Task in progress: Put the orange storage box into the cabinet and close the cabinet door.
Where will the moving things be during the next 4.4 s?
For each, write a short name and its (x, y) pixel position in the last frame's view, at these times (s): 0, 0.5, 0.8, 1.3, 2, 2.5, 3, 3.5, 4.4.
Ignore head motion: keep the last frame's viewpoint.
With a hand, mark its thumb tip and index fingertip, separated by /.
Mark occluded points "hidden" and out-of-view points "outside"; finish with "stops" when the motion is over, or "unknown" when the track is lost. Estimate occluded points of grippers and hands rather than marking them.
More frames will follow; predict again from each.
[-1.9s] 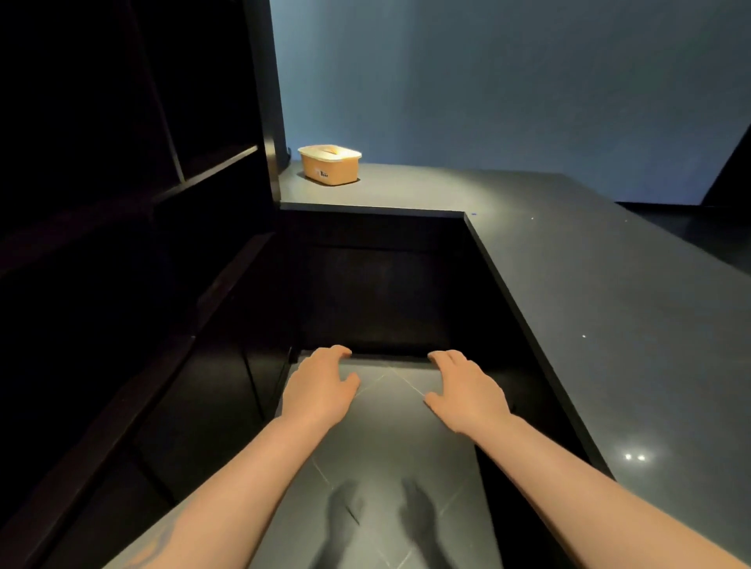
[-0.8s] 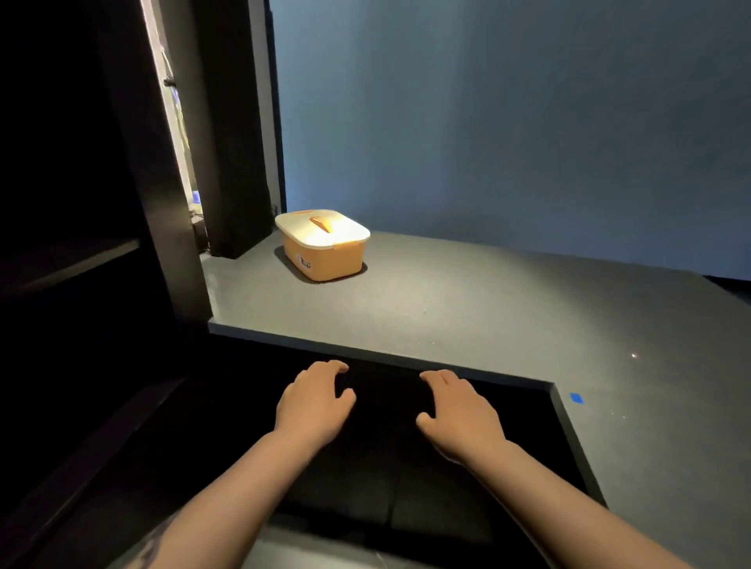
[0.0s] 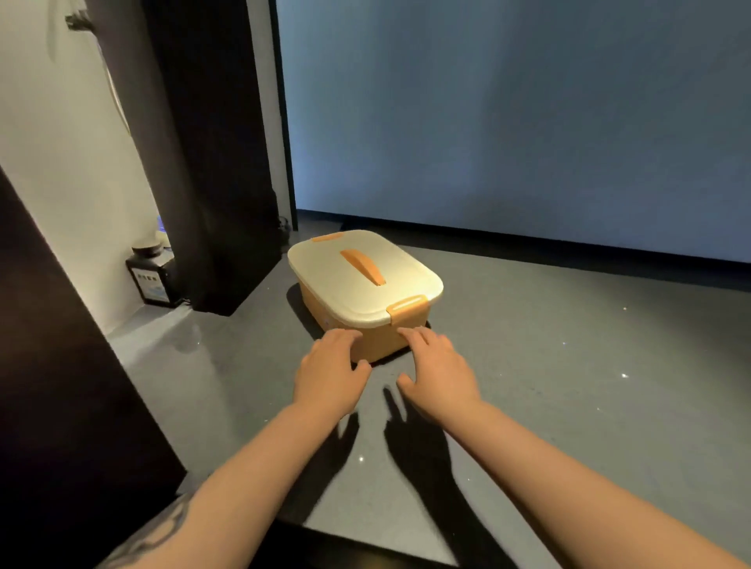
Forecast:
orange storage box with cream lid: (365, 291) (365, 288) (366, 293) (380, 326) (387, 336) (389, 346) (394, 387) (370, 449) hidden
left hand: (364, 356)/(360, 326) (354, 326)/(355, 305) (366, 326)/(368, 306) (411, 332)/(413, 315) (335, 293)/(323, 276) (333, 307)/(312, 287) (340, 368)/(303, 346) (314, 481)/(250, 481) unknown
right hand: (400, 369)/(400, 323) (387, 337)/(379, 326) (408, 338)/(399, 327) (483, 350)/(473, 345) (438, 315)/(474, 297) (454, 323)/(479, 300) (479, 361)/(495, 335) (470, 404)/(465, 360) unknown

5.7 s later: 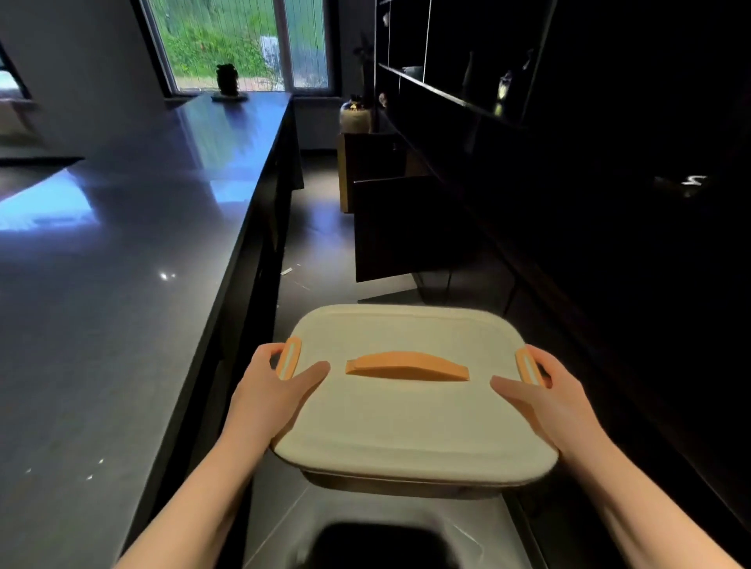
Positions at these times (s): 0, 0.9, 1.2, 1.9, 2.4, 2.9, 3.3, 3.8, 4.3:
orange storage box with cream lid: (411, 395) (348, 202) (325, 171) (331, 138) (324, 127) (346, 130) (359, 136) (374, 149) (389, 185)
left hand: (326, 360)/(290, 342) (306, 202)/(286, 201) (292, 171)/(276, 168) (305, 144)/(293, 143) (306, 125)/(299, 124) (333, 127)/(328, 126) (352, 134)/(351, 133) (369, 153)/(375, 152) (384, 188)/(390, 189)
right hand: (492, 380)/(516, 343) (387, 201)/(398, 187) (362, 176)/(372, 164) (357, 142)/(367, 136) (348, 133)/(358, 129) (365, 138)/(377, 133) (373, 145)/(386, 144) (377, 166)/(390, 164) (388, 201)/(402, 204)

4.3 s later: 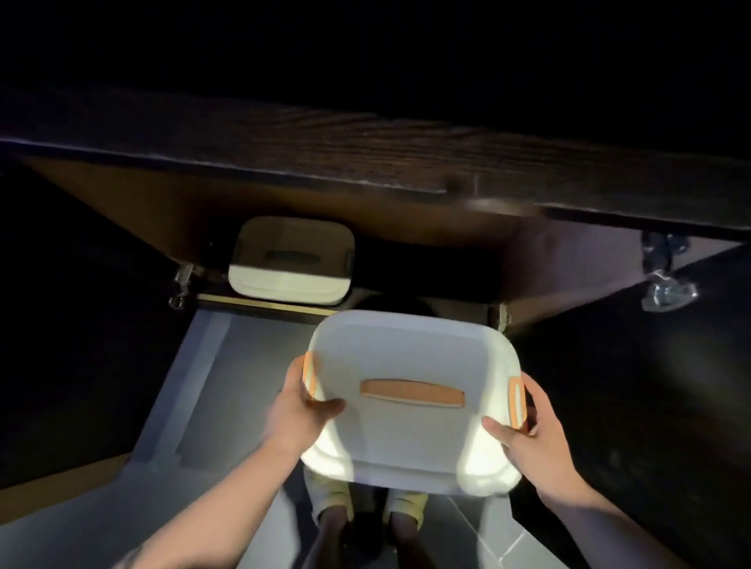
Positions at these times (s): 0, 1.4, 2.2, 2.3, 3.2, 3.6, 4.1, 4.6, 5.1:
orange storage box with cream lid: (412, 401) (410, 299) (414, 279) stops
dark cabinet door: (76, 340) (76, 340) (76, 340) (76, 340) (76, 340) outside outside (122, 315) (161, 270)
left hand: (348, 405)/(317, 359) (389, 328)/(389, 304) (330, 345)/(323, 333) (309, 353)/(305, 338) outside outside outside (44, 491)/(62, 435) (200, 355)/(225, 315)
right hand: (480, 425)/(513, 374) (417, 336)/(415, 315) (390, 354)/(389, 327) (375, 360)/(377, 332) outside outside outside (50, 520)/(47, 449) (237, 414)/(221, 333)

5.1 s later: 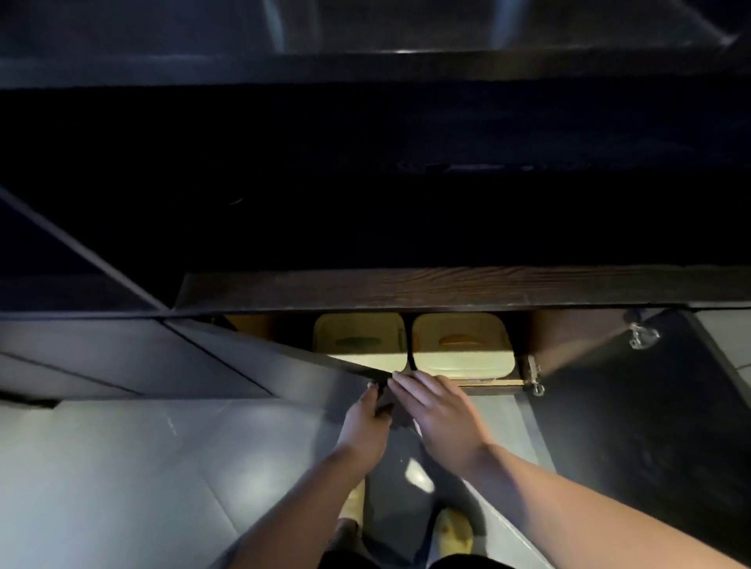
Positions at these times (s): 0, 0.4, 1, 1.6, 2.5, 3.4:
dark cabinet door: (293, 367) (289, 357) (319, 351) stops
dark cabinet door: (645, 428) (645, 428) (645, 428) (620, 433) (543, 395) (554, 358)
left hand: (390, 414)/(392, 388) (386, 369)/(386, 345) (597, 482)/(621, 481) outside (507, 529)/(516, 483) (434, 346)/(435, 338)
right hand: (427, 442)/(401, 398) (421, 379)/(400, 329) (691, 492)/(700, 441) outside (514, 494)/(547, 448) (445, 330)/(471, 321)

